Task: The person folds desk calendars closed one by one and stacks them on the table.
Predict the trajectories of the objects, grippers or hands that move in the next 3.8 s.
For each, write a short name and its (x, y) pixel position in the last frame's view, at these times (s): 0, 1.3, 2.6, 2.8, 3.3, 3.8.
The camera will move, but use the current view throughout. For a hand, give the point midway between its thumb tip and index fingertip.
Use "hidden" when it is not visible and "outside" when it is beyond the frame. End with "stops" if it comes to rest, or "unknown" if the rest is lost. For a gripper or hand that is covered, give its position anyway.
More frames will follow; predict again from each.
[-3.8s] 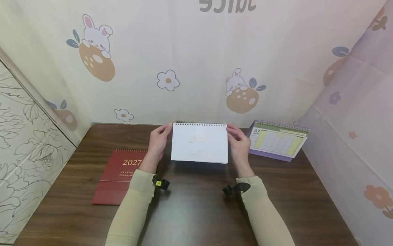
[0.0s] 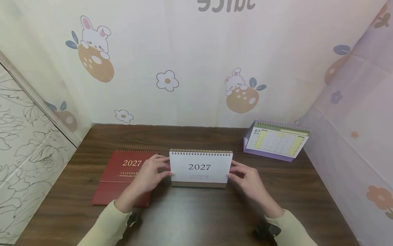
white desk calendar: (200, 169) (202, 168) (199, 165) (199, 169) (197, 179) (197, 180)
left hand: (178, 174) (177, 179) (178, 165) (178, 167) (178, 176) (179, 180)
right hand: (233, 175) (234, 183) (232, 171) (231, 174) (228, 182) (228, 181)

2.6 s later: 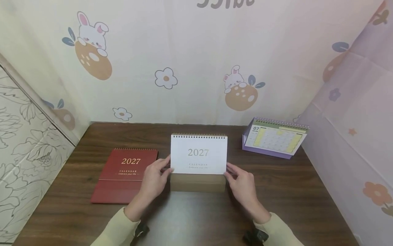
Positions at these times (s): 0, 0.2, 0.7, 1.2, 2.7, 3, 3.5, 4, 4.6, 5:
white desk calendar: (198, 163) (198, 166) (196, 177) stops
left hand: (177, 163) (177, 165) (177, 174) (178, 178) (199, 195) (199, 194) (189, 184) (177, 178) (177, 177) (175, 174)
right hand: (231, 169) (230, 172) (227, 180) (227, 179) (212, 196) (212, 195) (218, 188) (228, 184) stops

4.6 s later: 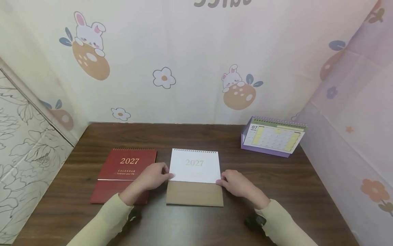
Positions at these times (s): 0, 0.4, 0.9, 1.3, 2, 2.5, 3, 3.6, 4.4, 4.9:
white desk calendar: (195, 176) (194, 176) (179, 173) (159, 174) (134, 175) (126, 176) stops
left hand: (176, 177) (174, 173) (158, 167) (140, 168) (117, 170) (109, 170) (106, 169) (135, 155) (218, 152) (242, 135)
right hand: (226, 186) (225, 184) (211, 182) (192, 182) (167, 181) (158, 182) (156, 180) (170, 172) (247, 160) (305, 149)

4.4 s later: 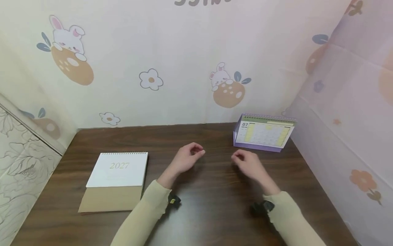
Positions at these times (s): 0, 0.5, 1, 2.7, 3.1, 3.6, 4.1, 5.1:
purple desk calendar: (264, 133) (264, 133) (265, 133) (263, 139) (262, 140) (263, 141) (265, 144) (261, 141)
left hand: (209, 151) (233, 133) (247, 126) (248, 117) (249, 116) (250, 121) (248, 122) (246, 127)
right hand: (239, 158) (295, 144) (306, 128) (308, 123) (309, 122) (308, 128) (306, 136) (297, 135)

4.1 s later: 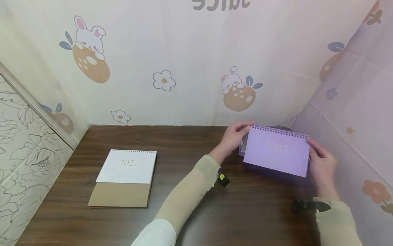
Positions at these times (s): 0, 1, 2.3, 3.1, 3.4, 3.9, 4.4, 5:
purple desk calendar: (274, 149) (271, 145) (250, 143) (206, 150) (199, 154) (199, 157) stops
left hand: (258, 126) (256, 131) (233, 133) (186, 145) (180, 150) (179, 161) (178, 168) (177, 169)
right hand: (317, 143) (308, 142) (284, 140) (238, 144) (232, 148) (229, 158) (229, 168) (231, 169)

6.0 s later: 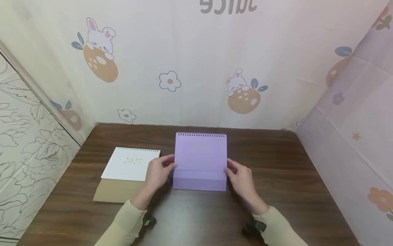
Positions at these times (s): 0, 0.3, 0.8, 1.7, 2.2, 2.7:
purple desk calendar: (200, 162) (200, 168) (199, 174) (200, 176) (200, 176) hidden
left hand: (181, 161) (182, 165) (182, 172) (187, 175) (200, 186) unknown
right hand: (231, 165) (231, 171) (230, 174) (226, 180) (213, 188) unknown

